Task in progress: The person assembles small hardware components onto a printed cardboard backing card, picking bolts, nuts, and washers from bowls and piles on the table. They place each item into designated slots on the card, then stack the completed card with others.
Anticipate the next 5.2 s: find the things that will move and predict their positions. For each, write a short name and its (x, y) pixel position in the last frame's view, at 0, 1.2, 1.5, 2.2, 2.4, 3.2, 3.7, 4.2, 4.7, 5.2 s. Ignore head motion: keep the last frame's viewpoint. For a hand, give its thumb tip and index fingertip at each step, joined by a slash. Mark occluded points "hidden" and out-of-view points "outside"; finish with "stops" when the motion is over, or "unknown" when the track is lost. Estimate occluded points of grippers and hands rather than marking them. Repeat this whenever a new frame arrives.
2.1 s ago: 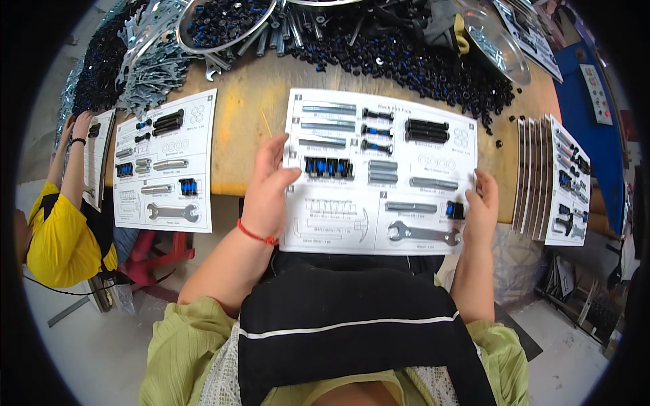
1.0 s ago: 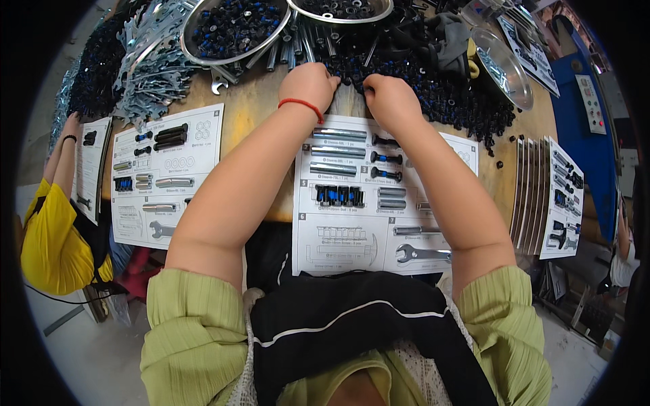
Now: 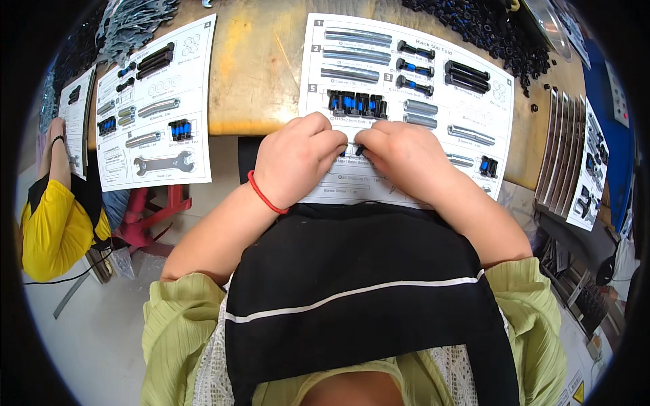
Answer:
short black and blue bolt: hidden hidden hidden hidden hidden hidden (341, 7) (334, 12) (287, 54) (363, 151)
short black and blue bolt: hidden hidden hidden hidden hidden hidden (391, 7) outside (367, 5) (388, 120)
left hand: (338, 149)/(342, 143) (348, 170)/(347, 152) (350, 164)/(351, 158) (343, 166)/(350, 127) (340, 170)/(348, 127) outside (337, 1)/outside (336, 3)/(325, 2) (278, 49)/(276, 49) (363, 139)/(363, 134)
right hand: (370, 155)/(365, 143) (364, 159)/(364, 145) (366, 148)/(363, 145) (365, 166)/(358, 134) (365, 165)/(358, 133) outside (391, 14)/(392, 6) outside (366, 11)/(366, 5) (392, 129)/(395, 115)

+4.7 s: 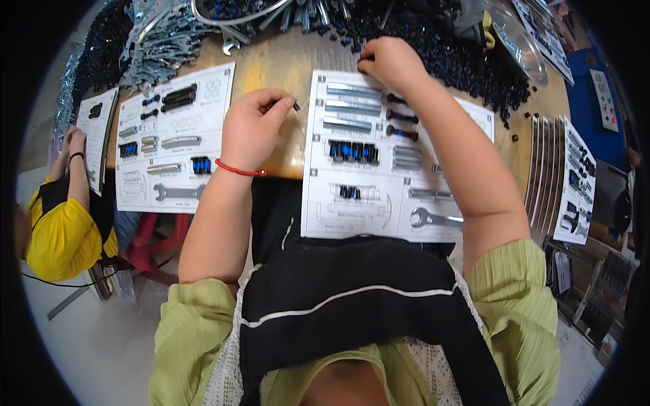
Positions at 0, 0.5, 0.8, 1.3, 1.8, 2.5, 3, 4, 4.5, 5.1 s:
short black and blue bolt: (296, 106) (359, 191) (361, 193) (356, 193) (351, 194) (344, 192) stops
short black and blue bolt: (363, 59) (379, 163) (372, 192) stops
black T-handle pin: hidden hidden hidden hidden hidden hidden (461, 10) (359, 209) stops
left hand: (289, 102)/(287, 101) (359, 180)/(358, 176) (357, 185)/(360, 179) (363, 203)/(365, 195) (356, 200)/(356, 186) (302, 134)/(301, 133) (301, 132)/(300, 129) (334, 212)/(333, 204) (321, 189)/(313, 171) (308, 148)/(306, 146)
right hand: (362, 64)/(362, 58) (384, 171)/(385, 159) (372, 199)/(373, 185) (382, 202)/(387, 193) (383, 206)/(390, 196) (386, 29)/(382, 27) (468, 9)/outside (383, 220)/(388, 211) (417, 163)/(425, 147) (504, 50)/(505, 46)

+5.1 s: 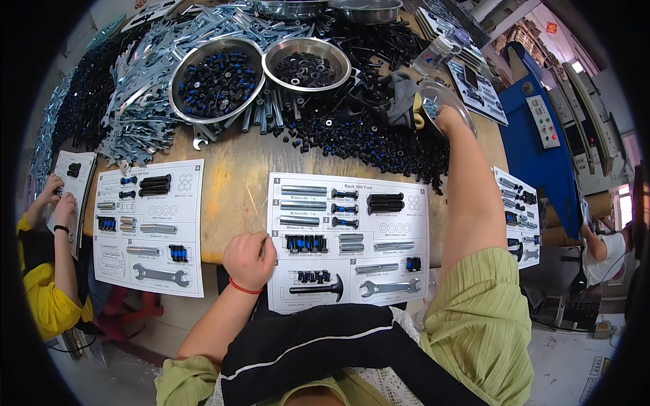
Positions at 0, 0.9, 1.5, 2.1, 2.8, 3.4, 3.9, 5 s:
silver hex key: hidden (319, 274) (288, 295) (301, 299) stops
bunch of black nuts: hidden hidden hidden (448, 198) (447, 176) (443, 189) (443, 189) (412, 201)
left hand: (267, 239)/(266, 238) (266, 235)/(265, 236) (267, 235)/(265, 236) (289, 207)/(290, 202) (431, 173)/(435, 170) (433, 178)/(435, 166) (432, 181)/(434, 167) (410, 208)/(407, 183)
right hand: (436, 116)/(437, 112) (324, 277)/(323, 273) (302, 303)/(303, 303) (445, 200)/(452, 195) (446, 175)/(446, 172) (439, 193)/(444, 184) (440, 193)/(445, 186) (414, 210)/(416, 190)

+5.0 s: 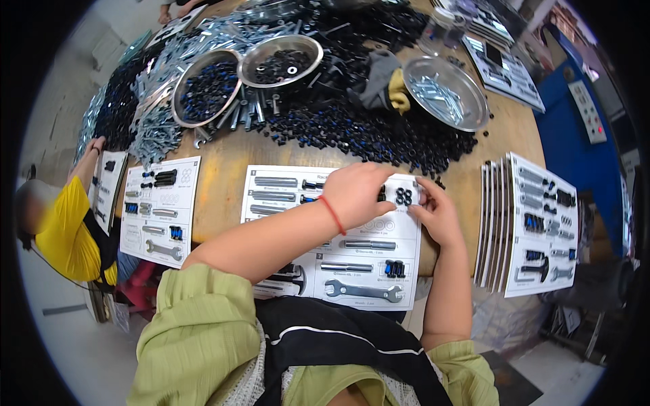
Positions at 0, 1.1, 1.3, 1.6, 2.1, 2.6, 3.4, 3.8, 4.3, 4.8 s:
bunch of black washers: hidden hidden (279, 68) (290, 62) (368, 218) (378, 225) (375, 223) stops
left hand: (392, 203)/(390, 174) (242, 212)/(241, 210) (242, 212)/(241, 211) (242, 211)/(242, 211) (272, 229)/(267, 210) (362, 268)/(363, 231) (367, 263)/(368, 222) (359, 265)/(358, 226) (350, 265)/(353, 222) (247, 243)/(242, 223)
right hand: (412, 207)/(415, 184) (290, 71)/(288, 72) (292, 74)/(290, 69) (293, 67)/(297, 62) (380, 221)/(382, 217) (399, 222)/(406, 220) (386, 228)/(389, 215) (397, 230)/(401, 220) (401, 229)/(405, 219) (412, 268)/(423, 248)

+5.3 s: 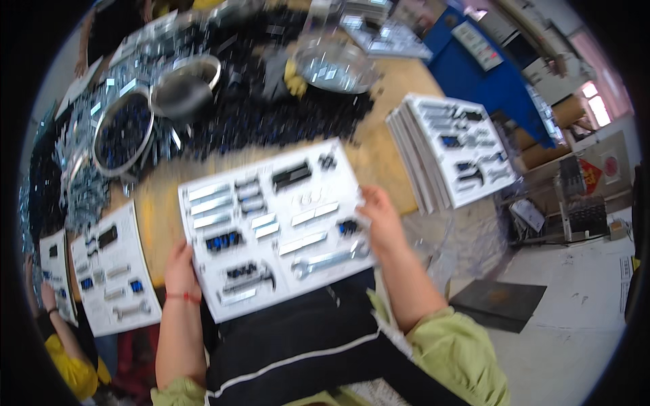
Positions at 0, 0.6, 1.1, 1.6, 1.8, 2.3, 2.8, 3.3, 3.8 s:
printed hardware backing card: (274, 227) (301, 200) (440, 155) (467, 149) (463, 145) (460, 138) stops
printed hardware backing card: (112, 272) (112, 272) (112, 272) (112, 272) (112, 272) (112, 272) (128, 271) (135, 271) (214, 238)
left hand: (190, 244)/(195, 234) (177, 223)/(191, 207) (360, 142)/(368, 136) (422, 141)/(423, 137) (415, 143)/(415, 138) (344, 155)/(339, 147) (87, 303)/(82, 307) (99, 318)/(105, 319) (160, 294)/(163, 299)
right hand: (356, 211)/(359, 188) (405, 173)/(406, 152) (504, 146)/(500, 138) (516, 140)/(514, 136) (507, 135)/(506, 132) (479, 94)/(482, 78) (175, 227)/(163, 203) (160, 208)/(159, 189) (269, 158)/(275, 146)

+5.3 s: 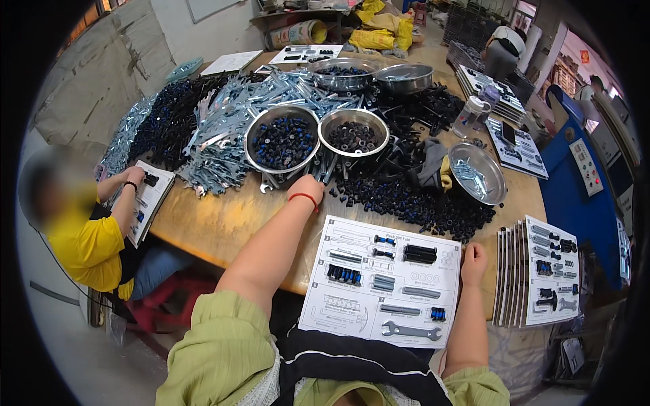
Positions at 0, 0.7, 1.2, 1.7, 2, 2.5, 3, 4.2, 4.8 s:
silver metal sleeve: hidden (328, 175) (336, 227) (344, 246) stops
silver metal sleeve: hidden (329, 174) (345, 226) (342, 241) (289, 244) (286, 253) (303, 245) (248, 271) (272, 261)
clear bottle with white cap: (468, 117) (468, 117) (468, 117) (468, 117) (468, 117) (466, 116) (467, 105) (163, 166) hidden
left hand: (321, 186)/(311, 188) (324, 182)/(313, 179) (326, 233)/(324, 227) (326, 244)/(327, 236) (292, 252)/(283, 258) (291, 259)/(281, 265) (308, 252)/(296, 258) (243, 281)/(258, 295) (266, 274)/(272, 271)
right hand: (469, 245)/(466, 247) (467, 244)/(466, 246) (470, 242)/(468, 243) (469, 243)/(468, 245) (489, 194)/(487, 192) (482, 114)/(487, 99) (478, 78)/(474, 84) (138, 136)/(139, 135) (228, 162)/(237, 151)

